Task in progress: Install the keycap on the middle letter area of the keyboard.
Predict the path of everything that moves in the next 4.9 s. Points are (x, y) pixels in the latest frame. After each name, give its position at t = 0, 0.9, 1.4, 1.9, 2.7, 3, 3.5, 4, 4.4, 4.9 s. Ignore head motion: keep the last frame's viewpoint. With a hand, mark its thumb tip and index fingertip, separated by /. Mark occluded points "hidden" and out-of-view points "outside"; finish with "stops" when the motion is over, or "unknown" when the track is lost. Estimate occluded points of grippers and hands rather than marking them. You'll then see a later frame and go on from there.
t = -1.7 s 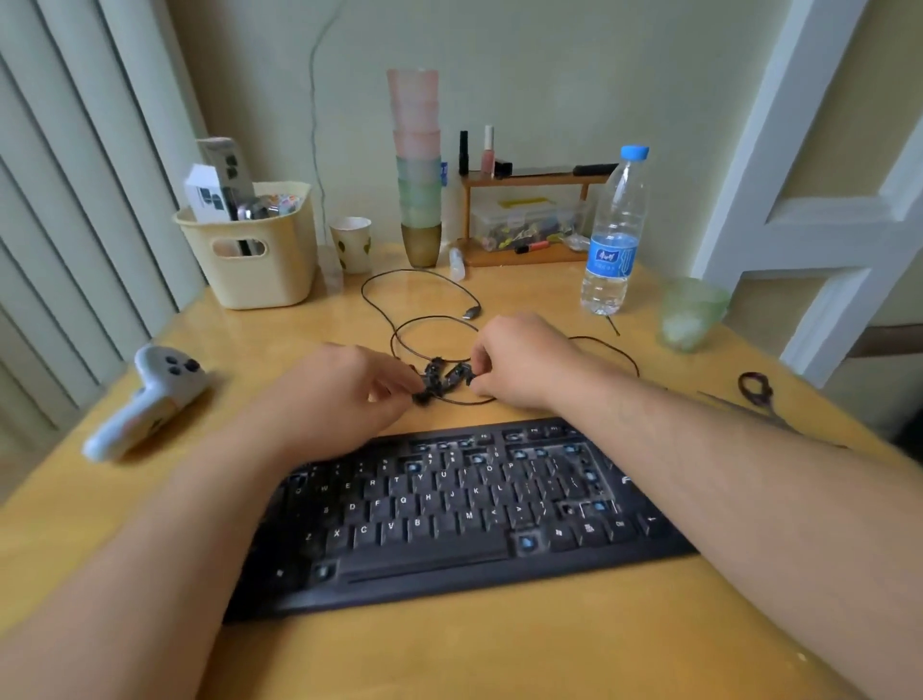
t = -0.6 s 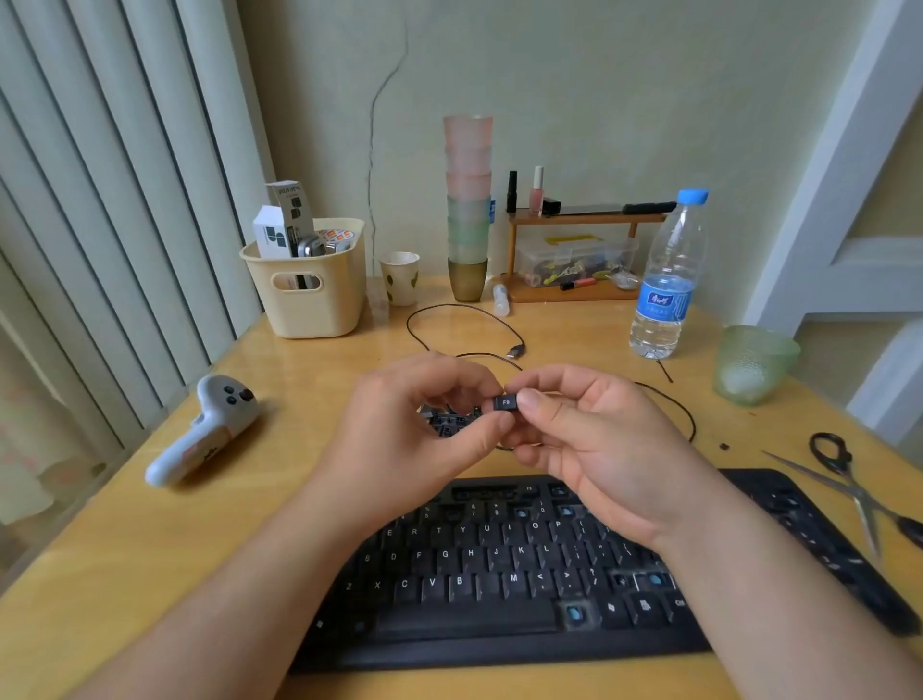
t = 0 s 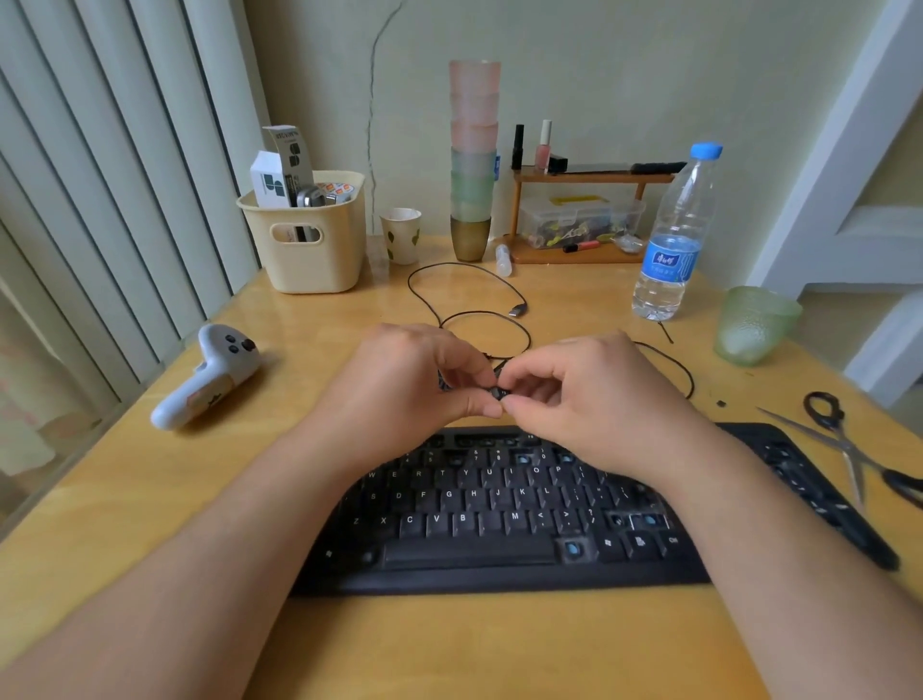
black keycap: (498, 391) (557, 436) (555, 439) (555, 439) (564, 438) (560, 438) (560, 438) hidden hidden hidden
black keycap: hidden hidden hidden hidden hidden hidden hidden (534, 372) (551, 374) (553, 372)
left hand: (508, 412)/(494, 383) (494, 437)/(541, 427) (493, 438)/(540, 428) (493, 440)/(540, 427) (492, 444)/(540, 433) (488, 440)/(535, 426) (487, 437)/(536, 423) (535, 386)/(535, 347) (549, 400)/(546, 359) (558, 405)/(542, 360)
right hand: (507, 402)/(494, 395) (560, 439)/(565, 433) (559, 442)/(563, 435) (559, 440)/(568, 437) (561, 434)/(567, 425) (564, 377)/(570, 375) (557, 406)/(554, 387) (539, 391)/(535, 349) (561, 391)/(553, 346) (568, 395)/(560, 356)

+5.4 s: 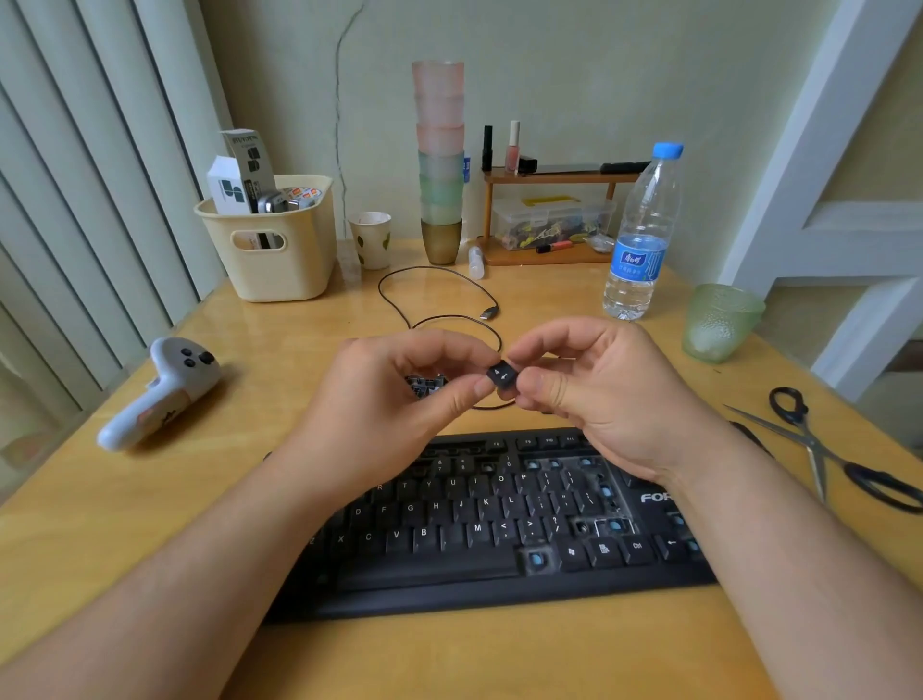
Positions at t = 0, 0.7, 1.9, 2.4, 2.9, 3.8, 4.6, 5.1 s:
black keycap: (502, 375) (558, 366) (717, 489) (714, 488) (714, 489) hidden hidden hidden
left hand: (489, 389)/(497, 366) (543, 372)/(528, 341) (604, 463)/(674, 462) (612, 465)/(677, 467) (611, 466)/(679, 468) (446, 376)/(498, 383) (573, 351)/(558, 328) (585, 370)/(568, 339)
right hand: (513, 391)/(513, 359) (560, 378)/(546, 369) (722, 497)/(715, 483) (713, 487)/(719, 482) (717, 486)/(724, 478) (600, 382)/(600, 381) (579, 340)/(572, 316) (587, 347)/(583, 327)

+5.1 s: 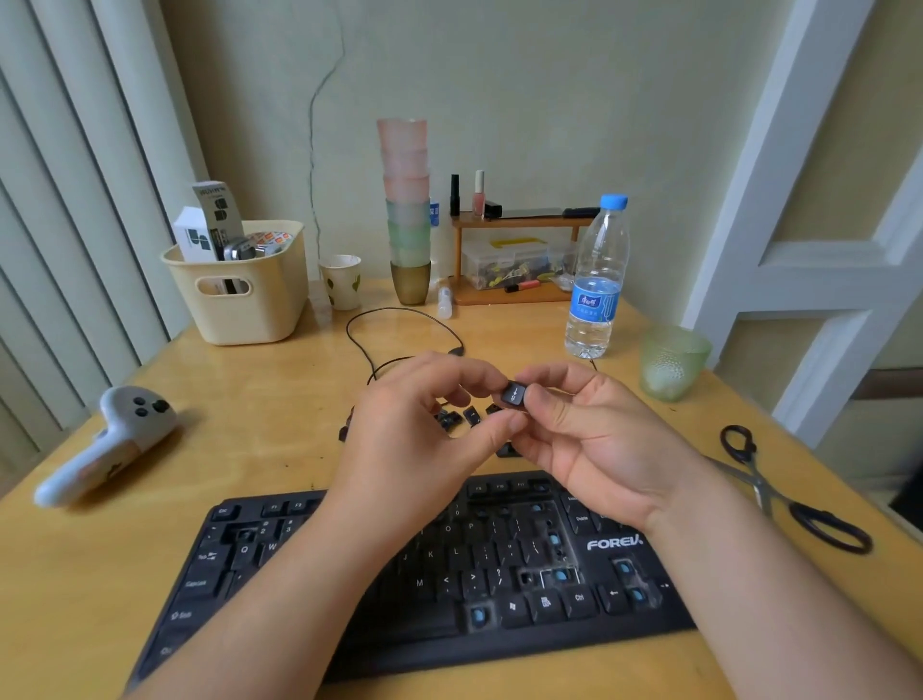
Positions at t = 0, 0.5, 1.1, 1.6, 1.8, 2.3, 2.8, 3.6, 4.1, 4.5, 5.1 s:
black keycap: (515, 393) (511, 393) (515, 398) (554, 406) (577, 438) (596, 453) (610, 462) (695, 485) (682, 506) stops
left hand: (522, 420)/(504, 390) (515, 412)/(516, 375) (504, 410)/(520, 371) (540, 414)/(536, 370) (562, 434)/(539, 391) (582, 451)/(558, 408) (596, 473)/(586, 418) (578, 457)/(578, 417) (586, 459)/(585, 418) (585, 466)/(592, 436) (662, 588)/(669, 541)
right hand: (522, 398)/(516, 379) (519, 411)/(532, 393) (528, 411)/(527, 374) (564, 419)/(551, 378) (590, 449)/(571, 425) (606, 460)/(584, 447) (627, 478)/(599, 451) (689, 501)/(685, 487) (672, 522)/(679, 511) (669, 518)/(668, 506) (677, 510)/(677, 508)

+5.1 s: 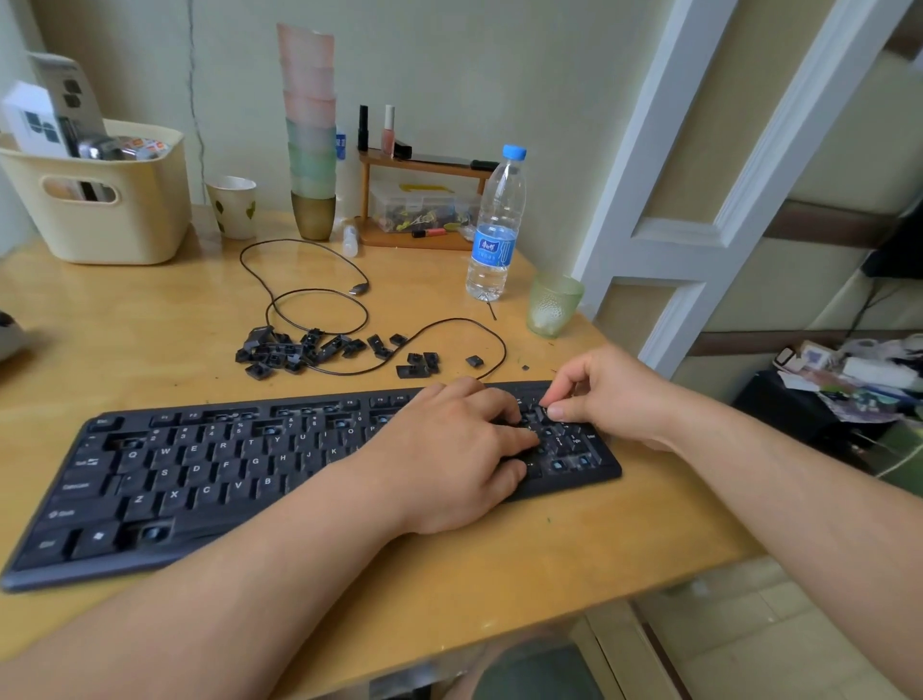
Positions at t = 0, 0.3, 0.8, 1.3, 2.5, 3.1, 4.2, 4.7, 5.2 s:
left hand: (526, 460)/(536, 433) (533, 463)/(544, 430) (536, 462)/(536, 411) (519, 438)/(545, 417) (509, 431)/(535, 406) (516, 425)/(545, 396) (503, 419)/(537, 406) stops
right hand: (546, 415)/(545, 412) (533, 409)/(534, 408) (536, 406)/(536, 406) (542, 415)/(528, 405) (536, 419)/(538, 411) (541, 410)/(545, 403) (531, 419)/(535, 414) stops

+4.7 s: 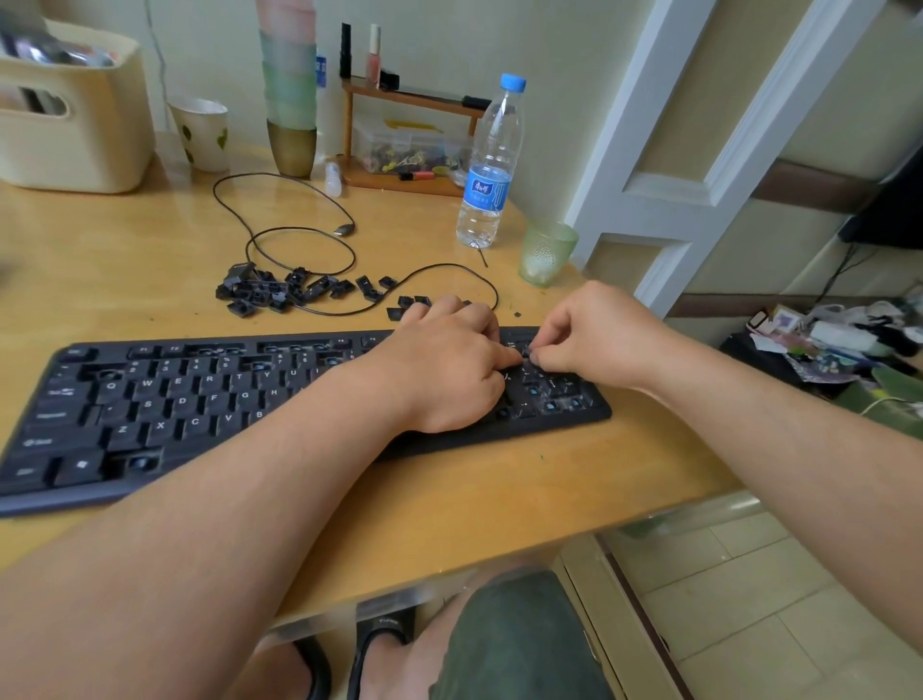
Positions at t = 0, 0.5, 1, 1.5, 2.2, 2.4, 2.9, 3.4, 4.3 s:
right hand: (537, 357)/(535, 358) (526, 354)/(531, 353) (542, 352)/(530, 354) (538, 352)/(524, 346) (545, 356)/(540, 357) (537, 334)/(539, 335) (526, 361)/(533, 362) (526, 357)/(551, 366) (533, 355)/(537, 365)

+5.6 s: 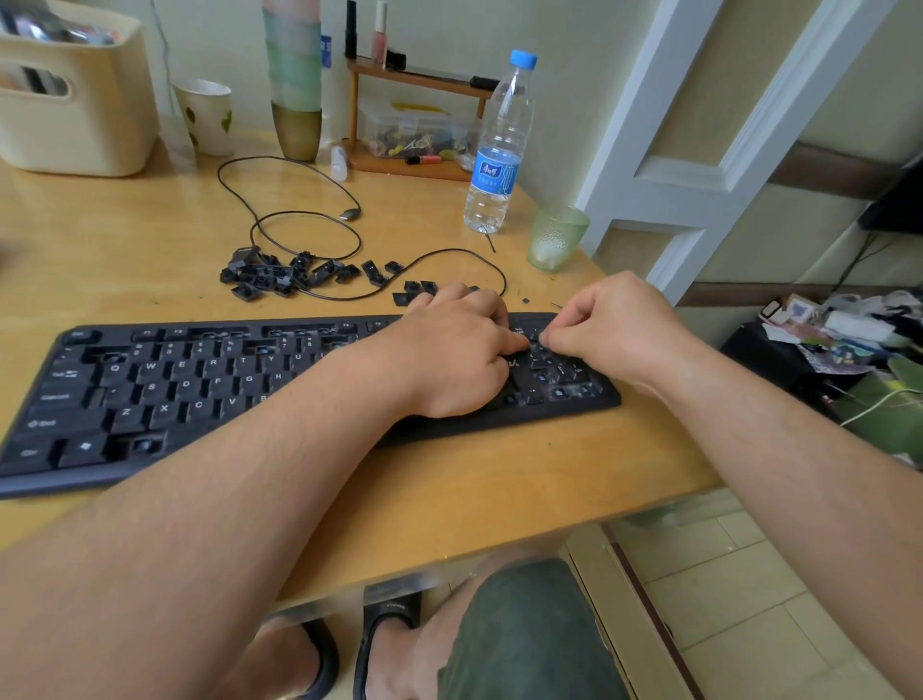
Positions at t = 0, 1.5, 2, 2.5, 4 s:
left hand: (502, 349)/(536, 332) (502, 351)/(536, 333) (503, 350)/(536, 335) (504, 350)/(535, 331) (374, 256)/(392, 247)
right hand: (541, 336)/(550, 340) (538, 343)/(548, 352) (554, 339)/(544, 348) (551, 319)/(565, 315) (404, 266)/(404, 268)

